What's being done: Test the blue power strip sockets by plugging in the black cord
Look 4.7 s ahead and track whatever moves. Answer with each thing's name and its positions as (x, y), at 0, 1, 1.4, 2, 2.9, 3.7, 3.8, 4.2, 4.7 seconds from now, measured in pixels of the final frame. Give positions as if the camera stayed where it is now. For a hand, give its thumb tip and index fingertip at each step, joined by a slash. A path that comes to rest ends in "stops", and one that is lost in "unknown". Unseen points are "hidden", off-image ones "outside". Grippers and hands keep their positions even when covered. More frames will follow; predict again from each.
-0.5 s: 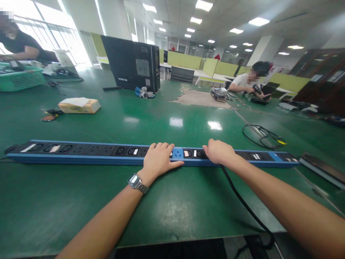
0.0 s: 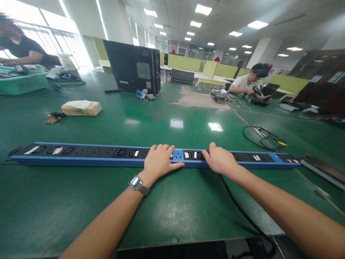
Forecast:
thick black power cord with plug: (232, 196) (238, 192) (233, 191) (228, 190) (224, 191) (223, 180) (223, 180) (223, 183) (221, 181)
left hand: (183, 164)/(174, 149) (184, 163)/(175, 148) (183, 164)/(175, 149) (183, 164)/(174, 149) (183, 164)/(174, 148) (197, 165)/(198, 155) (208, 169)/(208, 157) (222, 166)/(220, 156) (215, 158)/(210, 157)

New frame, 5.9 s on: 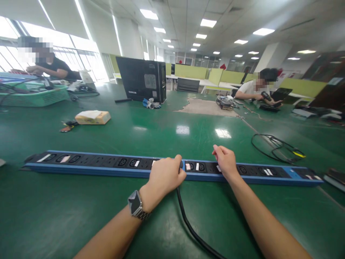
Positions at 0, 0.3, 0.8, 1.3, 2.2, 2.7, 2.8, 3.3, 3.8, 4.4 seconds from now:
thick black power cord with plug: (183, 213) (180, 211) (183, 212) (193, 208) (140, 217) (139, 217) (142, 218) (142, 217) (186, 217) (187, 212)
left hand: (180, 167)/(179, 162) (179, 167)/(179, 165) (183, 167)/(181, 165) (181, 156)/(182, 148) (148, 160)/(149, 156) (149, 162)/(150, 158) (150, 163)/(152, 159) (148, 162)/(150, 158) (184, 166)/(185, 164) (186, 156)/(182, 166)

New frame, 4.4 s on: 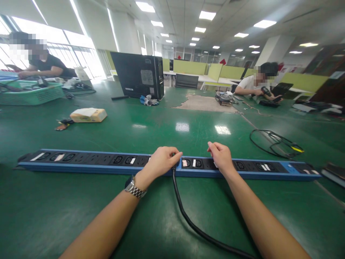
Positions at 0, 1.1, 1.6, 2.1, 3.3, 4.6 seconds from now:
left hand: (182, 153)/(178, 163) (194, 152)/(187, 150) (188, 154)/(183, 161) (192, 154)/(183, 162) (176, 150)/(170, 159) (170, 154)/(167, 158)
right hand: (209, 143)/(209, 153) (208, 143)/(208, 153) (208, 144)/(208, 154) (206, 145)/(208, 154) (172, 163)/(173, 159) (159, 147)/(169, 158)

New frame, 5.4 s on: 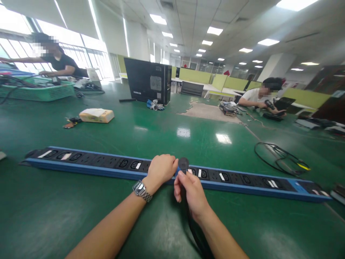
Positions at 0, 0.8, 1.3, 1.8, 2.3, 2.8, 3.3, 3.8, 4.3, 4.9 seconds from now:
thick black power cord with plug: (190, 219) (196, 220) (190, 221) (234, 227) (241, 226) (240, 227) (231, 228) (230, 228) (229, 228) (229, 222)
right hand: (179, 172)/(175, 184) (189, 167)/(190, 187) (186, 168)/(181, 184) (224, 178)/(226, 194) (222, 176)/(225, 191) (223, 179)/(223, 194) (220, 177)/(218, 190) (220, 177)/(217, 189) (221, 179)/(227, 190) (212, 147)/(218, 161)

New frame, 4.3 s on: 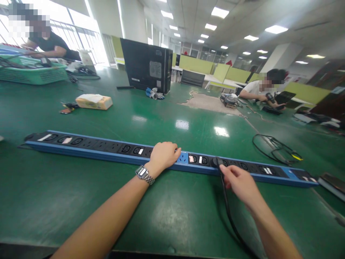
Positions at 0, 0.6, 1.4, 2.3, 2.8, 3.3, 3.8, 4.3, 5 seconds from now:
thick black power cord with plug: (227, 206) (228, 199) (229, 199) (230, 203) (231, 204) (249, 202) (255, 207) (289, 209) (292, 213)
right hand: (221, 164)/(226, 174) (214, 133)/(220, 147) (211, 138)/(217, 150) (225, 155)/(229, 167) (215, 167)/(217, 177) (247, 160)/(245, 172) (254, 164)/(255, 176) (268, 167)/(275, 182) (260, 163)/(272, 177)

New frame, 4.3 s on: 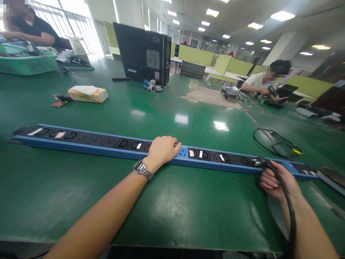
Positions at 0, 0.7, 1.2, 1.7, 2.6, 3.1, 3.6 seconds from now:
thick black power cord with plug: (289, 203) (292, 207) (289, 213) (286, 213) (343, 217) outside outside
right hand: (269, 162)/(275, 176) (261, 157)/(272, 172) (260, 162)/(268, 174) (258, 162)/(261, 172) unknown

